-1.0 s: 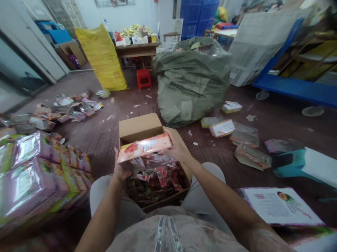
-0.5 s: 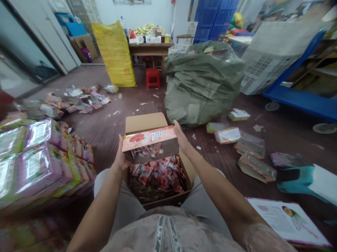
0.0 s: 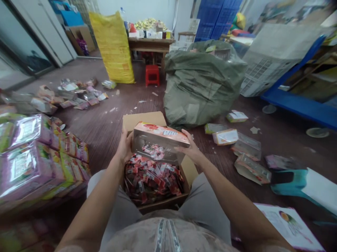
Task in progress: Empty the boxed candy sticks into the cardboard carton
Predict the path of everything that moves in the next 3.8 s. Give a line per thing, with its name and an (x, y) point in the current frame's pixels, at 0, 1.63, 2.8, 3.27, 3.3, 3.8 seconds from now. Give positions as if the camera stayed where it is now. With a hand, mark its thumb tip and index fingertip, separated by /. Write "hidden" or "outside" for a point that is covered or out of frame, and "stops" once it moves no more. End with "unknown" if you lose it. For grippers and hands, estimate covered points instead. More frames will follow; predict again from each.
orange candy box: (160, 141) (200, 134) stops
purple passion fruit candy box: (286, 226) hidden (140, 195) (150, 169) (151, 168) (141, 147)
left hand: (122, 128)/(139, 128) (198, 168)/(197, 166) unknown

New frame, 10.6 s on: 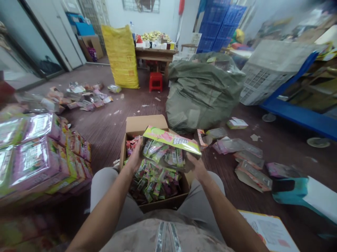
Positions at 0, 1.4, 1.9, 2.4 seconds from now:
green candy box: (171, 145) hidden (239, 129) (239, 129)
pink and yellow grapefruit candy box: (267, 232) (267, 232) (270, 223) (199, 170)
left hand: (140, 137)/(148, 136) (145, 153)/(152, 158) (156, 166)/(160, 167) (194, 170)/(191, 158)

